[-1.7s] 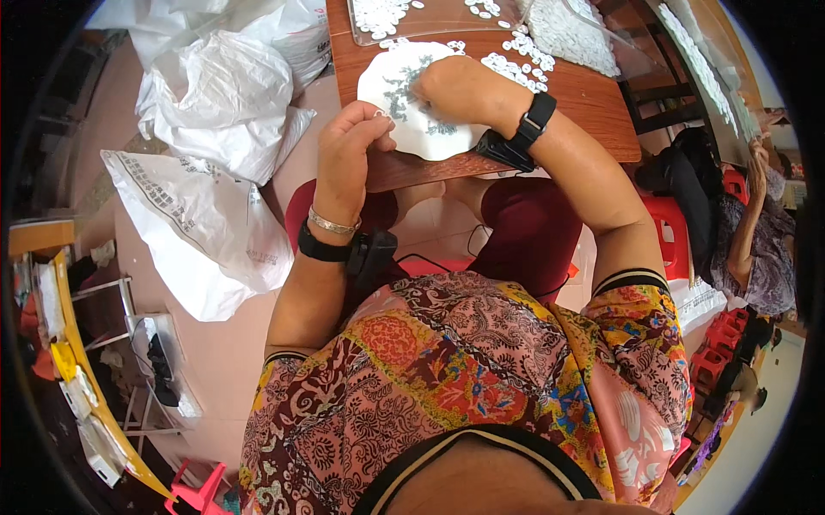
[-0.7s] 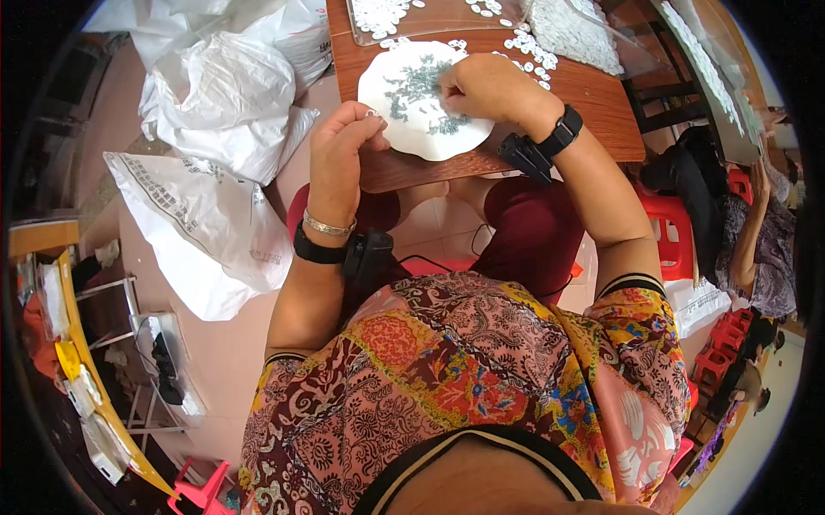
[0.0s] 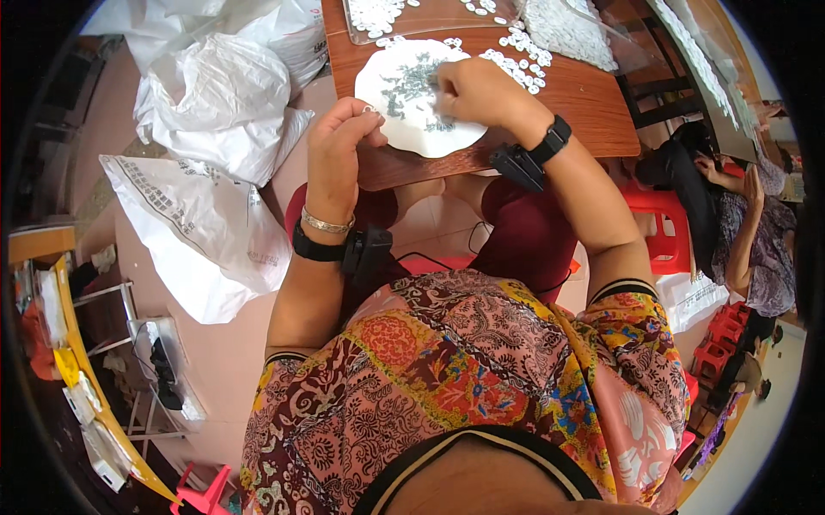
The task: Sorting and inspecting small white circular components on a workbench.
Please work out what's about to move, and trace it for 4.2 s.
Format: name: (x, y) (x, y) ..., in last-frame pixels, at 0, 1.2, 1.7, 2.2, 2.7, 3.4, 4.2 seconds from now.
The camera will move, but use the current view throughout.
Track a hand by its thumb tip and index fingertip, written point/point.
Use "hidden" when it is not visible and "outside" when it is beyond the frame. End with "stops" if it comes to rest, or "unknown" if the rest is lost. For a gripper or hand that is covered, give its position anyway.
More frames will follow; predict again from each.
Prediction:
small white plastic ring insert: (369, 109) (440, 95) (439, 94) (432, 107) (429, 107) (413, 106) (423, 90)
tiny metal spring: hidden (447, 92) (447, 90) (435, 106) hidden hidden hidden
left hand: (371, 115)/(379, 124) (440, 100)/(437, 111) (437, 100)/(432, 111) (433, 115)/(424, 123) (427, 114)/(425, 126) (410, 111)/(415, 125) (421, 94)/(429, 106)
right hand: (443, 100)/(451, 94) (452, 87)/(453, 99) (453, 86)/(451, 96) (443, 104)/(452, 110) (446, 93)/(445, 97) (511, 44)/(507, 38) (467, 73)/(453, 53)

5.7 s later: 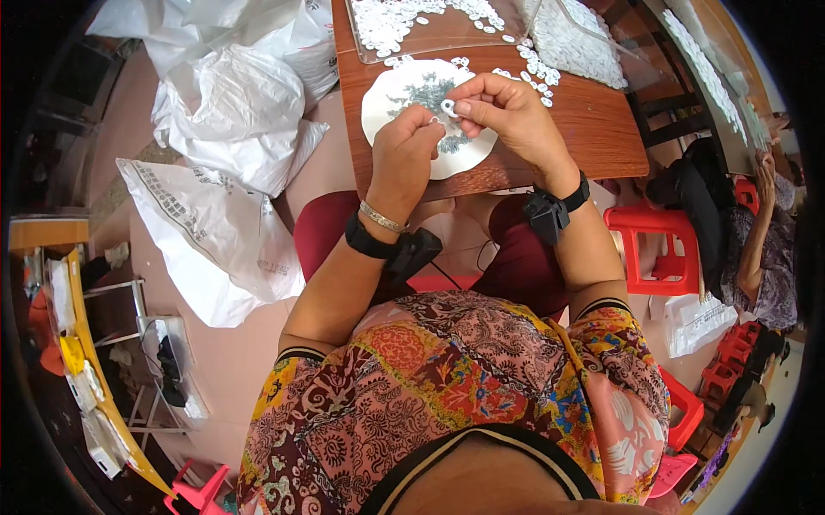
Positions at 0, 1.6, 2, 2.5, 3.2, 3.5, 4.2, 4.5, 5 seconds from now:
white oval plastic shell: (449, 107) (443, 118) (443, 124) (444, 130) hidden hidden hidden hidden hidden
small white plastic ring insert: hidden hidden hidden hidden hidden (520, 114) (502, 108) (459, 126) (431, 130)
left hand: (436, 126)/(437, 137) (434, 117)/(447, 130) (426, 118)/(442, 132) (428, 126)/(444, 142) (403, 124)/(423, 136) (408, 126)/(425, 139) (453, 134)/(459, 140) (443, 137)/(459, 147) (419, 127)/(430, 139)
right hand: (459, 106)/(450, 100) (448, 132)/(439, 108) (444, 134)/(437, 109) (441, 139)/(435, 127) (574, 29)/(581, 21) (530, 117)/(528, 108) (510, 110)/(507, 108) (467, 129)/(456, 122) (440, 141)/(436, 129)

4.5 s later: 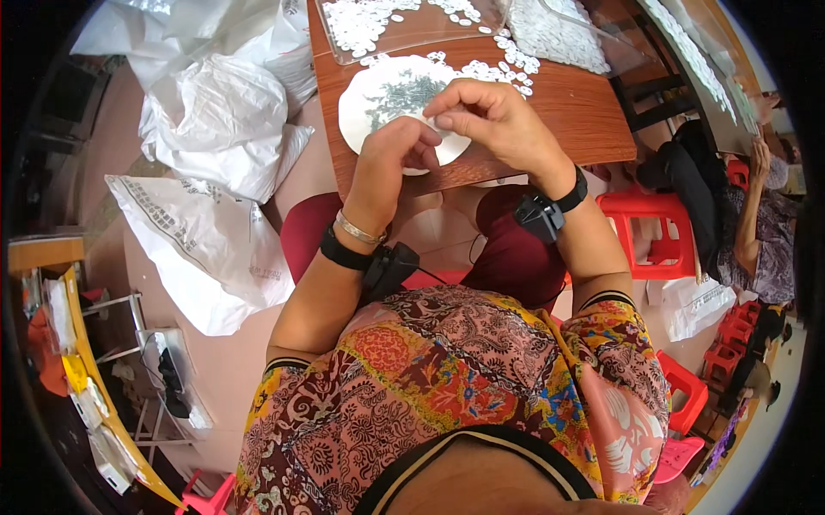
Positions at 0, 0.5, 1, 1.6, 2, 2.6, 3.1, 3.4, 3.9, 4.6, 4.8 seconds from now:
small white plastic ring insert: (432, 121) (405, 127) (361, 116) (371, 124) (387, 122) (413, 113) (418, 114) (418, 115) (413, 131) (402, 124) (407, 127)
tiny metal spring: hidden hidden hidden hidden (412, 107) (420, 110) (426, 109) (422, 112) (415, 128) hidden hidden
left hand: (418, 133)/(434, 141) (393, 125)/(405, 136) (359, 121)/(367, 131) (366, 128)/(372, 141) (387, 122)/(392, 135) (410, 117)/(414, 127) (415, 119)/(415, 126) (415, 121)/(414, 126) (414, 136)/(413, 146) (401, 130)/(406, 139) (407, 133)/(411, 142)
right hand: (441, 123)/(429, 117) (414, 137)/(409, 125) (419, 132)/(413, 128) (411, 132)/(406, 129) (421, 106)/(415, 102) (425, 105)/(424, 112) (432, 105)/(434, 111) (429, 111)/(432, 117) (423, 128)/(431, 129) (511, 55)/(511, 50) (507, 65)/(505, 59)

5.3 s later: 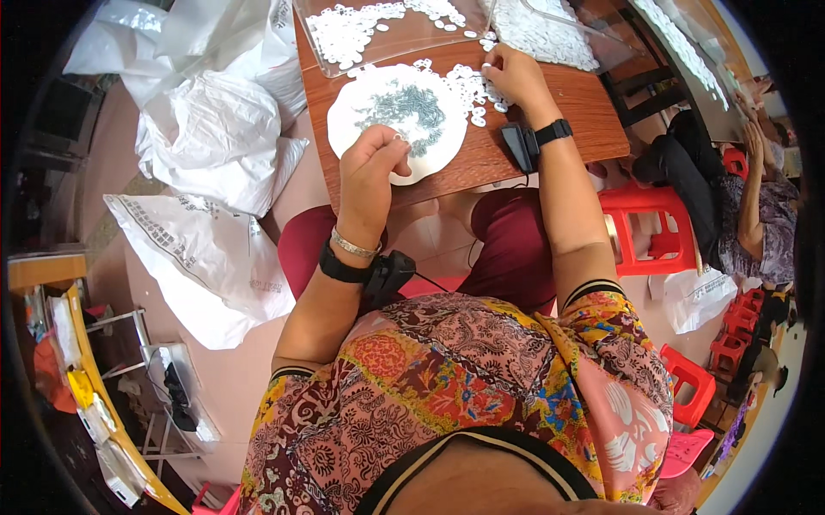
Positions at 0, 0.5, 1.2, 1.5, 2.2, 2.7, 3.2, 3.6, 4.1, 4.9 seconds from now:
small white plastic ring insert: (398, 138) (397, 106) (398, 112) (399, 113) (396, 116) (400, 120) hidden hidden hidden hidden
white oval plastic shell: (486, 68) (404, 94) (411, 88) (403, 95) (397, 107) (400, 110) (400, 122) (414, 96) hidden hidden
left hand: (400, 143)/(406, 151) (391, 108)/(408, 112) (396, 113)/(403, 121) (396, 117)/(403, 123) (396, 119)/(403, 129) (393, 114)/(406, 123) (386, 121)/(405, 132) (372, 133)/(392, 140) (346, 137)/(367, 142) (358, 140)/(377, 146)
right hand: (486, 68)/(488, 62) (421, 90)/(411, 82) (424, 84)/(412, 75) (417, 94)/(406, 86) (411, 118)/(401, 102) (409, 130)/(400, 104) (401, 129)/(392, 113) (419, 95)/(419, 75) (492, 31)/(498, 25) (476, 69)/(483, 70)

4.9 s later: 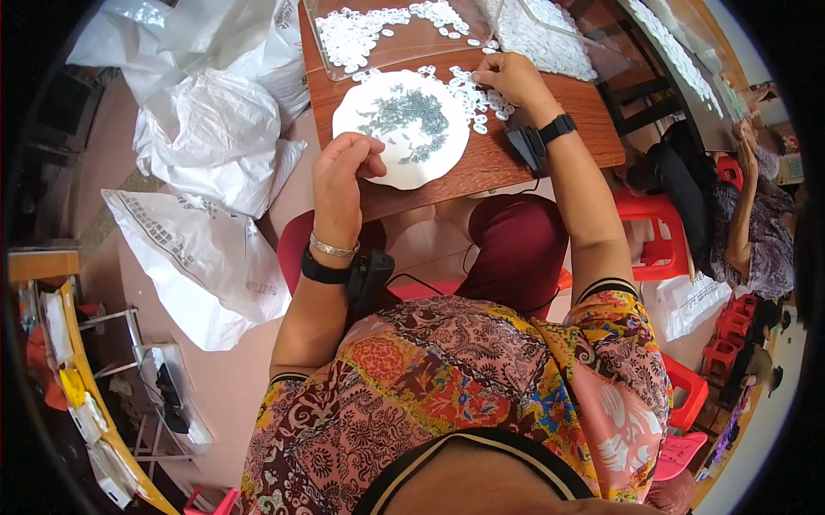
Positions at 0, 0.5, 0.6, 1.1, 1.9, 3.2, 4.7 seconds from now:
small white plastic ring insert: (472, 77) (390, 137) (391, 142) (389, 156) (351, 143) (399, 120) (406, 135)
tiny metal spring: hidden hidden hidden hidden hidden (412, 109) (410, 132)
left hand: (362, 144)/(380, 150) (383, 141)/(406, 147) (381, 145)/(403, 148) (381, 158)/(388, 166) (343, 143)/(352, 152) (394, 122)/(400, 132) (405, 141)/(403, 148)
right hand: (478, 77)/(484, 78) (407, 143)/(403, 139) (404, 151)/(398, 143) (416, 139)/(401, 131) (398, 119)/(402, 118) (417, 100)/(419, 113) (416, 128)/(424, 132)

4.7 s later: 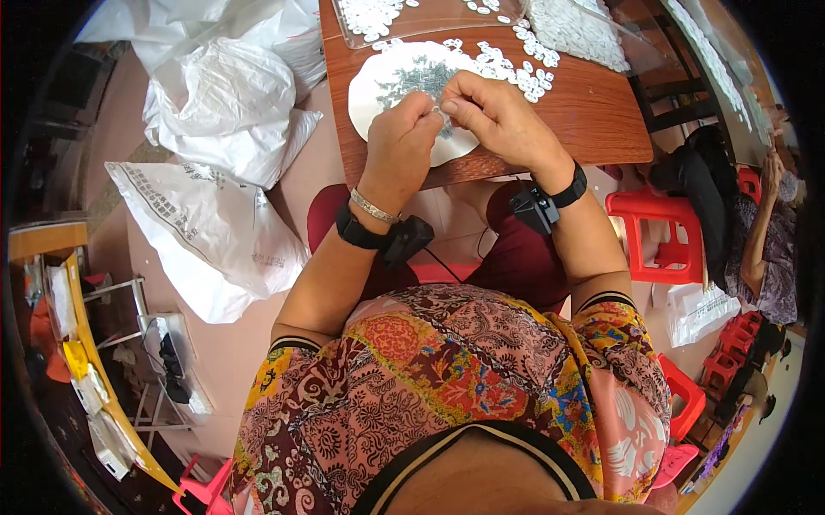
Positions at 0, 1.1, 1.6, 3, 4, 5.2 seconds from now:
small white plastic ring insert: (436, 109) (398, 113) (442, 68) (445, 85) (438, 94) (433, 99)
white oval plastic shell: hidden (483, 54) (463, 59) (440, 73) (447, 75) (443, 82)
left hand: (434, 116)/(431, 123) (393, 115)/(398, 127) (434, 73)/(445, 84) (431, 82)/(447, 86) (433, 95)/(439, 105) (429, 103)/(431, 115)
right hand: (448, 103)/(455, 108) (486, 52)/(484, 46) (478, 59)/(465, 45) (456, 73)/(438, 62) (459, 80)/(450, 67) (453, 89)/(446, 77)

